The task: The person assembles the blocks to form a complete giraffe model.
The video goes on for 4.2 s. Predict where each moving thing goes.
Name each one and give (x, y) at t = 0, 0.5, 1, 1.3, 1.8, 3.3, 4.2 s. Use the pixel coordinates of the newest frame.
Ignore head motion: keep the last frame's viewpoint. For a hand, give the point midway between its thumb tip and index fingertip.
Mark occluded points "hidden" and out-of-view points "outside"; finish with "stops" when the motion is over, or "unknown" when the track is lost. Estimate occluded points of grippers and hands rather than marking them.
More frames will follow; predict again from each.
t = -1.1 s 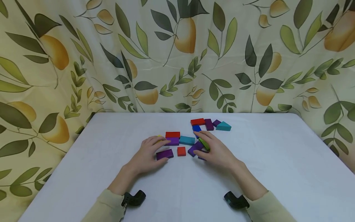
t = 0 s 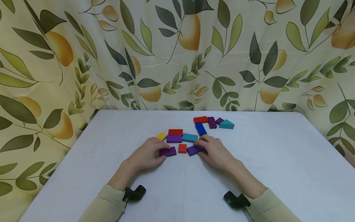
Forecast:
dark purple rectangular block: (168, 152) (174, 157) (182, 166) (179, 165) (182, 164) stops
purple rectangular block: (195, 150) (196, 146) (194, 153) (190, 167) (183, 175) stops
purple rectangular block: (212, 153) (212, 153) (212, 153) (212, 153) (212, 153) (208, 163) (202, 176)
left hand: (175, 153) (180, 158) (188, 167) (187, 165) (186, 166) (189, 174) (189, 173)
right hand: (202, 149) (202, 146) (202, 155) (198, 169) (194, 176) (217, 165) (209, 179)

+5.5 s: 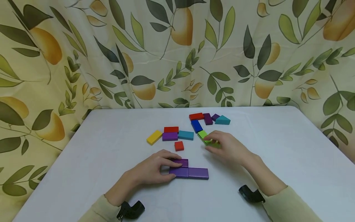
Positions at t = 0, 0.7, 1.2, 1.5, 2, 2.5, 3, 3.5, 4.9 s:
teal rectangular block: (186, 135) (186, 135) (186, 135) (190, 135) (198, 159) (197, 162) stops
right hand: (211, 145) (198, 134) (194, 136) (198, 137) (207, 158) (204, 168) stops

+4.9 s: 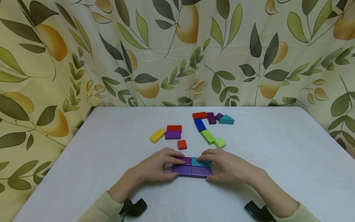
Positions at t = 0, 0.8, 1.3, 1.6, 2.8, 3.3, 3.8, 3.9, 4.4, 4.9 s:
red rectangular block: (174, 128) (174, 128) (174, 128) (174, 128) (176, 129) (184, 131) (186, 132) (186, 133) (188, 134) (194, 135)
left hand: (189, 168) (183, 156) (187, 167) stops
right hand: (207, 170) (204, 158) (198, 136) (190, 128) (186, 128) (193, 132) (189, 134) (190, 134) (193, 135) (199, 136)

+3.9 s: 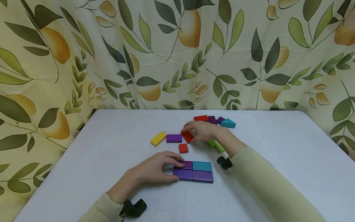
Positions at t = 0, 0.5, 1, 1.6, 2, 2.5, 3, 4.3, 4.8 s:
red rectangular block: (187, 136) (189, 137) (196, 138) (206, 163) (208, 184) (210, 195) stops
right hand: (191, 137) (194, 138) (200, 139) (209, 165) (210, 185) (210, 197) (210, 198) (209, 181) (208, 180)

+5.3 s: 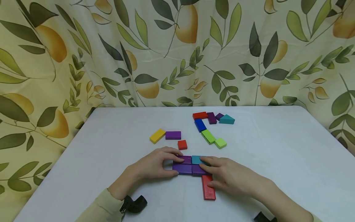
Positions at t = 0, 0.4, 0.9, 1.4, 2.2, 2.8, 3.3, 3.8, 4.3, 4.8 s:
bright purple rectangular block: (173, 135) (173, 135) (173, 135) (173, 135) (173, 135) (173, 135) (173, 135) (173, 136) (170, 136) (168, 161)

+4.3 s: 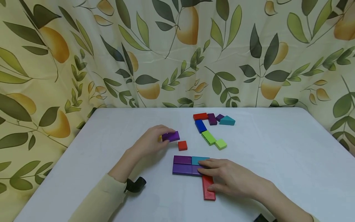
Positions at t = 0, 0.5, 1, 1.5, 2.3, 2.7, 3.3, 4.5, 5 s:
bright purple rectangular block: (170, 136) (168, 162) (162, 173) (162, 181) (172, 186) (175, 184) stops
left hand: (179, 137) (176, 162) (173, 173) (170, 181) (180, 188) (183, 186) (185, 176) (189, 176) (189, 175)

